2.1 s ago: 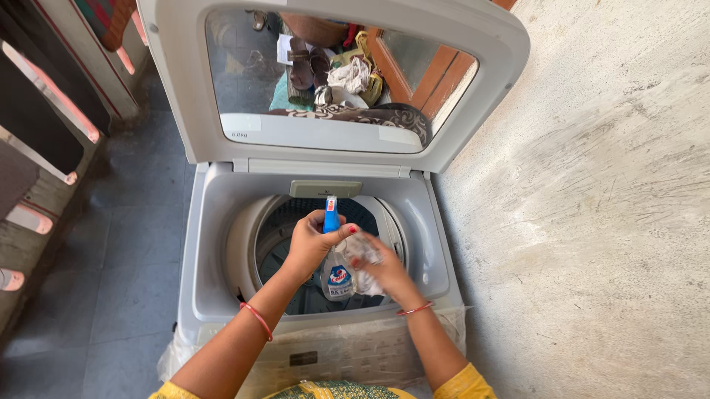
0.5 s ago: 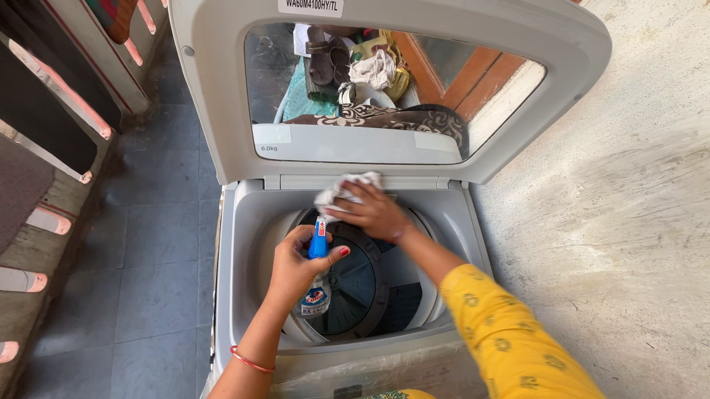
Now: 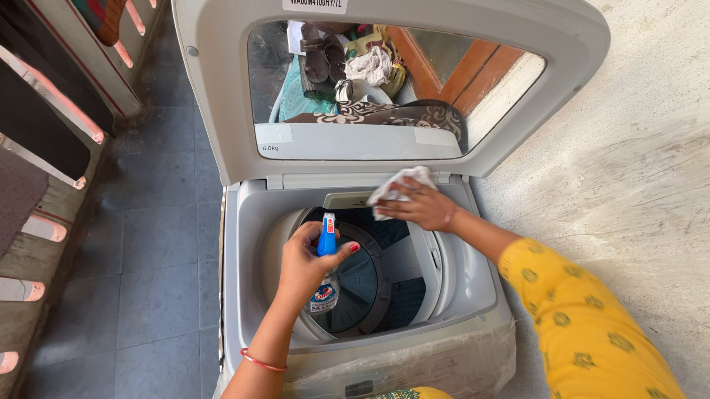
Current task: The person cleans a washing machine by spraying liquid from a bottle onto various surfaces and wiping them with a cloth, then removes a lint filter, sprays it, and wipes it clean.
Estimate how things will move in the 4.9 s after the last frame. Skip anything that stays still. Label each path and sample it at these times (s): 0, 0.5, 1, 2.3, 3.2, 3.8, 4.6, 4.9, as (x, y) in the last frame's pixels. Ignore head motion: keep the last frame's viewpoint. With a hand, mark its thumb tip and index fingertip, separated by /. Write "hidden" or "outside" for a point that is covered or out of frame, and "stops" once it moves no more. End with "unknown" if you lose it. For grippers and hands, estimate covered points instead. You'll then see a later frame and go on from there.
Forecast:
clear spray bottle with blue nozzle: (325, 274) (321, 275) (329, 273) (353, 279) (363, 269) (352, 257) (324, 273) (304, 277)
white cloth: (399, 190) (311, 205) (416, 201) (410, 334) (474, 264) (445, 227) stops
left hand: (356, 248)/(334, 241) (357, 252)/(333, 235) (361, 253)/(339, 242) (386, 274)/(363, 253) (391, 274)/(373, 248) (381, 265)/(360, 245) (372, 239)/(355, 252) (366, 251)/(338, 267)
right hand: (405, 209)/(377, 209) (315, 224)/(296, 216) (421, 221)/(404, 212) (414, 346)/(402, 339) (457, 257)/(453, 247) (425, 258)/(419, 239) (431, 245)/(422, 241) (431, 241)/(423, 238)

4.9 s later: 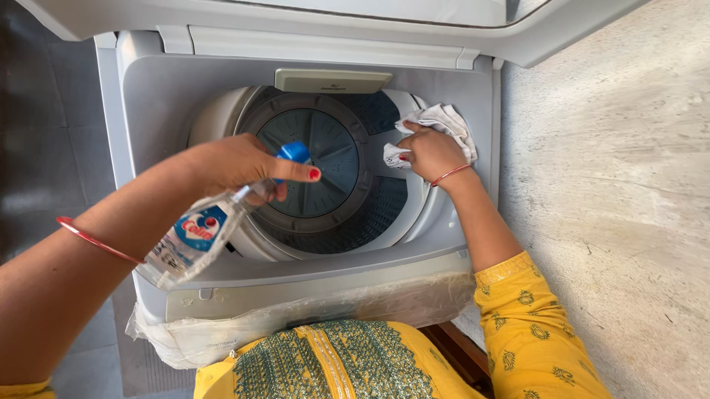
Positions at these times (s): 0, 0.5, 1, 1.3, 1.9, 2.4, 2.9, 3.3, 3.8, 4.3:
clear spray bottle with blue nozzle: (220, 218) (266, 229) (211, 243) (185, 251) (185, 225) (218, 245) (213, 237) (200, 260) (199, 265) (241, 179)
white cloth: (435, 134) (430, 125) (434, 125) (431, 126) (432, 129) (430, 128) (328, 173) hidden hidden hidden
left hand: (311, 182)/(276, 198) (352, 191)/(319, 206) (307, 201)/(259, 221) (260, 195)/(215, 217) (255, 166)/(210, 188) (317, 238)/(280, 223) (300, 251)/(284, 222) (286, 278)/(279, 243) (274, 297)/(273, 236) (276, 189)/(248, 160)
right hand: (409, 155)/(399, 150) (406, 147)/(396, 139) (412, 148)/(400, 140) (412, 150)/(399, 144) (410, 151)/(397, 146) (410, 153)/(397, 148) (331, 162)/(333, 156) (234, 127)/(229, 132) (272, 105)/(261, 107) (239, 133)/(220, 137)

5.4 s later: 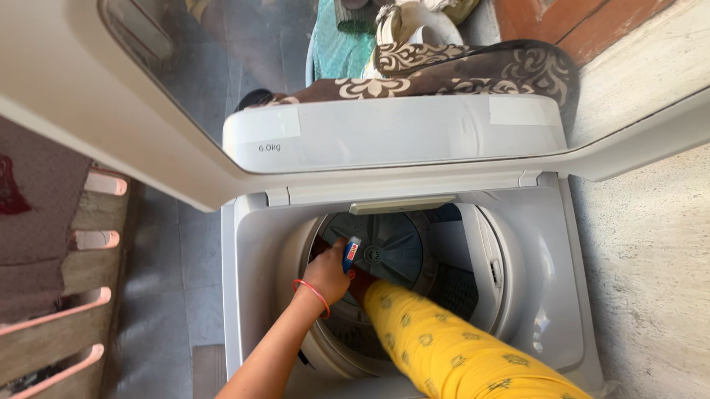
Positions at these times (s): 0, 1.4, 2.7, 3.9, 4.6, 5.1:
clear spray bottle with blue nozzle: (346, 259) (350, 260) (354, 257) (364, 257) (349, 243) (353, 254)
white cloth: hidden hidden hidden (436, 317) (338, 210) (380, 213)
left hand: (351, 273)/(345, 239) (344, 275)/(346, 240) (351, 276)/(351, 243) (358, 273)/(368, 243) (341, 260)/(346, 229) (347, 273)/(350, 241)
right hand: (371, 192)/(357, 186) (364, 170)/(355, 170) (407, 208)/(405, 196) (411, 305)/(412, 300) (363, 182)/(352, 178) (401, 173)/(394, 174)

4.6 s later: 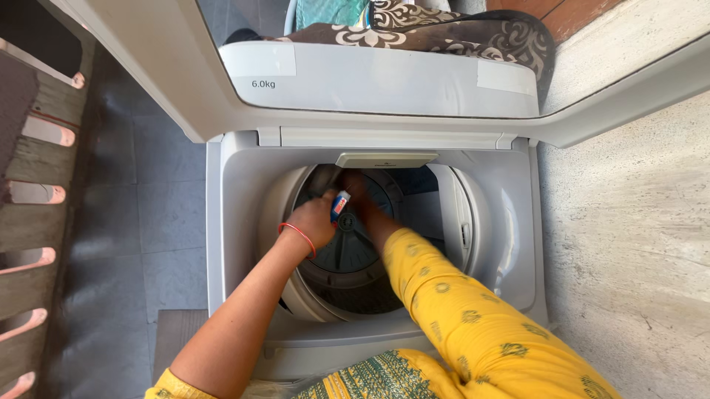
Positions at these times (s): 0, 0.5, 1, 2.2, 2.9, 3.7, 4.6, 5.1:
clear spray bottle with blue nozzle: (336, 208) (339, 220) (338, 218) (393, 293) (400, 347) (371, 298) (312, 301) (270, 244)
white cloth: (325, 180) (365, 185) (370, 193) (447, 254) (442, 270) (445, 276) (432, 268) (364, 133)
left hand: (327, 224)/(333, 196) (333, 237)/(337, 207) (328, 236)/(336, 207) (414, 282)/(403, 263) (441, 272)/(434, 250) (441, 218)/(406, 235) (308, 248)/(313, 241) (257, 194)/(257, 192)
right hand: (350, 153)/(339, 149) (387, 147)/(380, 148) (393, 146)/(383, 148) (445, 230)/(439, 221) (438, 246)/(439, 234) (439, 252)/(437, 240) (432, 252)/(434, 234) (380, 163)/(396, 94)

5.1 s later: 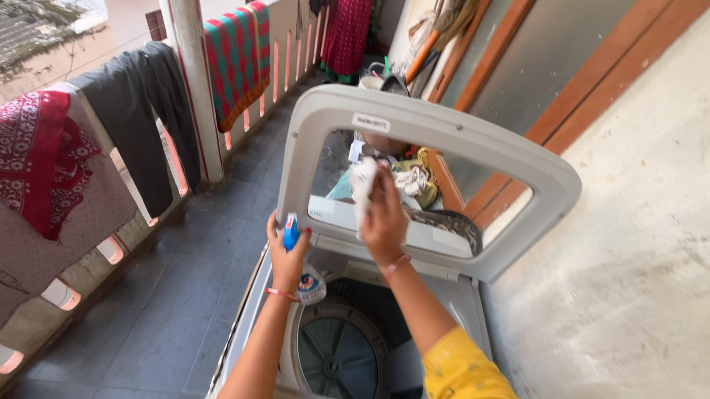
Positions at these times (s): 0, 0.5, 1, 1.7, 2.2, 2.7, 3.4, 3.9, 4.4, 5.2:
white cloth: (364, 186) (335, 225) (389, 241) (430, 211) (332, 228) (360, 253) (467, 281) (438, 297) (323, 265) (410, 287)
left hand: (307, 232)/(305, 234) (300, 237)/(280, 217) (297, 233)/(283, 214) (305, 235)/(282, 215) (304, 235)/(282, 215) (301, 235)/(282, 213) (304, 233)/(287, 211) (308, 230)/(290, 209) (314, 237)/(309, 237) (317, 243)/(312, 245)
right hand: (369, 202)/(375, 173) (313, 236)/(304, 212) (388, 250)/(376, 236) (418, 209)/(448, 191) (316, 231)/(306, 215) (340, 259)/(329, 240) (461, 286)/(466, 273) (424, 290)/(435, 280) (323, 274)/(329, 268) (418, 288)/(419, 277)

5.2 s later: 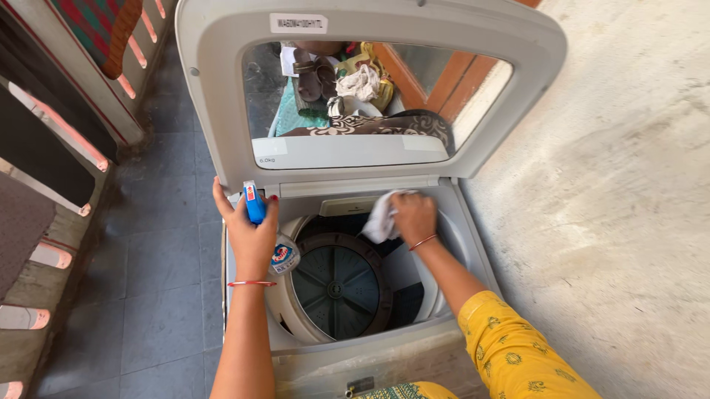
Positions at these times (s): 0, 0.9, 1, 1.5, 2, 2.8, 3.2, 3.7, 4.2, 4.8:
clear spray bottle with blue nozzle: (272, 236) (272, 289) (278, 286) (421, 241) (454, 249) (469, 237) (468, 238) (469, 236) (475, 238) (455, 250)
white cloth: (385, 215) (310, 326) (346, 315) (430, 261) (431, 237) (438, 227) (439, 229) (444, 230) (452, 236) (447, 258)
left hand: (273, 201)/(268, 204) (274, 284)/(267, 277) (283, 280)/(269, 270) (438, 239)/(427, 213) (341, 311)/(334, 301) (282, 303)/(275, 296) (290, 298)/(284, 292) (292, 301)/(288, 295) (291, 294)/(290, 289) (341, 260)/(342, 253)
right hand: (393, 213)/(392, 203) (336, 339)/(331, 334) (375, 325)/(373, 320) (407, 267)/(429, 239) (429, 262)/(442, 236) (440, 247)/(450, 223) (439, 248)/(447, 229) (444, 249)/(450, 231) (450, 252)/(457, 237) (440, 267)/(455, 245)

